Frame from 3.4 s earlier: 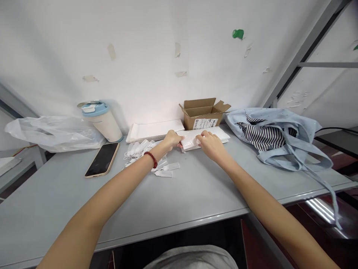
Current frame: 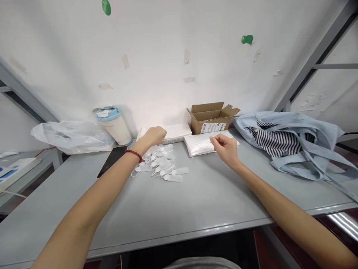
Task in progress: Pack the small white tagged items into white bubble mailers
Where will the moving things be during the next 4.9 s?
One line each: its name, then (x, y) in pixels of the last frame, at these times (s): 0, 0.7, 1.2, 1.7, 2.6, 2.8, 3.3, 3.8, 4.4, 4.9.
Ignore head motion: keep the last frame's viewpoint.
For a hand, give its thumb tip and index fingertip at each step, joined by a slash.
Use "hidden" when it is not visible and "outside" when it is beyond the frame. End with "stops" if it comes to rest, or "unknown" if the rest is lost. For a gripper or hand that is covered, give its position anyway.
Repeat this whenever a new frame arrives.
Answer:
white bubble mailer: (167, 132) (187, 149) (194, 156) (198, 164) (209, 155) (209, 157) (203, 164) (204, 159) (201, 169) (206, 156)
small white tag with loop: hidden hidden hidden hidden (160, 151) (159, 149) (169, 154) hidden hidden hidden
small white tag with loop: (173, 178) (173, 178) (173, 178) (173, 178) (173, 178) (173, 178) (173, 178) (173, 190) (170, 168) hidden
left hand: (160, 139)/(162, 140) (179, 165)/(179, 169) (168, 157)/(170, 157) (172, 159)/(172, 166) (162, 151)/(161, 154) (153, 145)/(153, 149) (168, 152)/(170, 146) (163, 190)/(170, 190) (170, 169)/(173, 171) (153, 151)/(153, 148)
right hand: (212, 138)/(216, 148) (197, 155)/(188, 141) (195, 164)/(187, 144) (192, 170)/(189, 149) (201, 160)/(199, 143) (201, 162)/(198, 144) (193, 170)/(189, 152) (196, 164)/(194, 147) (192, 176)/(184, 161) (198, 160)/(196, 146)

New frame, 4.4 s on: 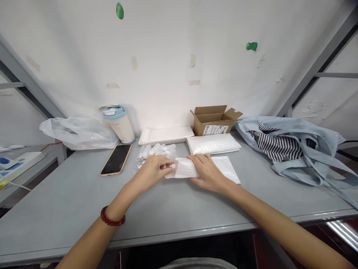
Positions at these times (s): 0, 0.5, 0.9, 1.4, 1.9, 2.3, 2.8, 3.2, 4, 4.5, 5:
white bubble mailer: (204, 169) (209, 156) (208, 158) (209, 159) (206, 168) (205, 169) (207, 171) (203, 170) (213, 164) (220, 147) (215, 140)
small white tag with loop: hidden (150, 151) (160, 151) (165, 145) (180, 161) hidden hidden hidden hidden hidden hidden
left hand: (173, 167)/(176, 169) (157, 149)/(157, 147) (162, 154)/(164, 150) (155, 145)/(156, 148) (178, 161)/(179, 160) (181, 171)/(180, 179) (181, 173)/(182, 184) (177, 173)/(177, 178) (181, 173)/(190, 165) (193, 154)/(192, 161) (198, 142)/(198, 147)
right hand: (194, 176)/(186, 161) (200, 160)/(198, 147) (199, 161)/(197, 148) (199, 163)/(196, 149) (196, 173)/(187, 160) (196, 174)/(187, 161) (194, 174)/(184, 160) (189, 177)/(180, 169) (196, 172)/(193, 178) (195, 169)/(189, 166) (222, 149)/(213, 147)

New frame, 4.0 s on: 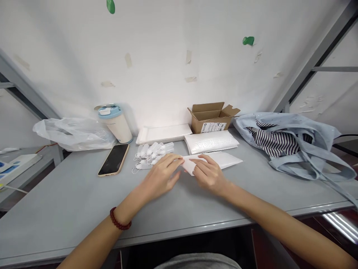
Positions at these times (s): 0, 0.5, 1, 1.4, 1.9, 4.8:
white bubble mailer: (211, 162) (217, 144) (213, 137) stops
white bubble mailer: (164, 132) (164, 132) (164, 132) (164, 132) (167, 132) (215, 186)
left hand: (179, 171)/(188, 163) (190, 152)/(190, 159) (196, 140)/(196, 145) (184, 137)/(181, 143) (171, 137)/(167, 136) (220, 197)/(210, 191)
right hand: (194, 170)/(191, 176) (192, 167)/(186, 164) (220, 147)/(211, 144) (221, 146)/(212, 143) (218, 148)/(212, 146) unknown

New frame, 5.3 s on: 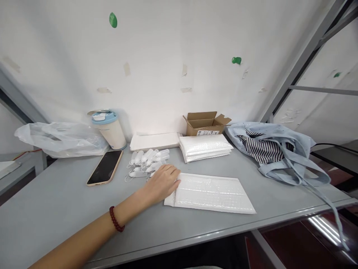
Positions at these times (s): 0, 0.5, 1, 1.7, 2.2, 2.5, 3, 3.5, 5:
white bubble mailer: (208, 193) (206, 193) (205, 190) (202, 169) (202, 176) (202, 176) (201, 180) (202, 174) (202, 173)
small white tag with loop: hidden hidden hidden (158, 161) (155, 167) (160, 166) hidden hidden hidden
left hand: (180, 179)/(179, 178) (175, 179)/(177, 176) (175, 185)/(169, 194) (159, 161)/(155, 168) (149, 171)/(148, 172) (155, 171)/(153, 172) (172, 178)/(176, 182) (156, 158)/(156, 156) (151, 159)/(150, 159)

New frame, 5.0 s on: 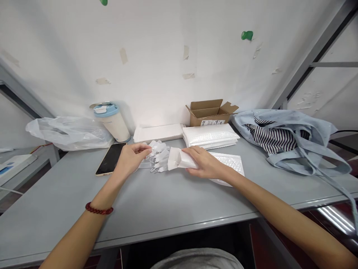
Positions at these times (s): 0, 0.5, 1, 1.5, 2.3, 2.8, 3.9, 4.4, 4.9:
small white tag with loop: (156, 148) (171, 161) hidden hidden hidden hidden hidden hidden hidden
small white tag with loop: hidden hidden hidden (162, 155) (164, 166) (176, 170) hidden hidden hidden
left hand: (153, 150)/(152, 150) (168, 163)/(168, 164) (171, 163)/(173, 164) (163, 158)/(161, 154) (168, 170)/(169, 166) (177, 174)/(181, 167) (180, 194)/(174, 191) (182, 179)/(184, 181) (183, 177)/(180, 181)
right hand: (188, 169)/(181, 153) (187, 171)/(180, 155) (185, 177)/(177, 161) (187, 170)/(181, 155) (186, 173)/(179, 157) (185, 177)/(178, 159) (187, 173)/(179, 156) (188, 166)/(180, 154) (188, 165)/(181, 153)

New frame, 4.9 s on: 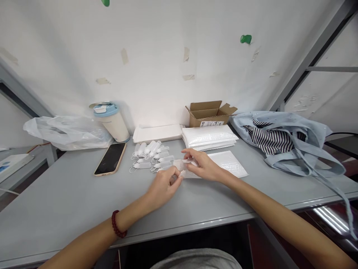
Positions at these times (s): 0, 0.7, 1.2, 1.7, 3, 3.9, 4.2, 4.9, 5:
white bubble mailer: (211, 165) (211, 169) (213, 169) (213, 169) (217, 162) (219, 160) stops
left hand: (182, 177)/(179, 181) (177, 182)/(182, 184) (179, 180)/(181, 177) (185, 191)/(190, 185) (197, 161)/(198, 166) (166, 138)/(162, 135) (163, 138)/(160, 138) (164, 135)/(166, 136) (162, 132)/(164, 134)
right hand: (188, 165)/(181, 153) (189, 167)/(187, 166) (191, 175)/(190, 176) (194, 166)/(181, 167) (208, 174)/(215, 169) (206, 165)/(212, 164) (203, 162)/(208, 163) (203, 155)/(206, 159) (203, 154)/(206, 158)

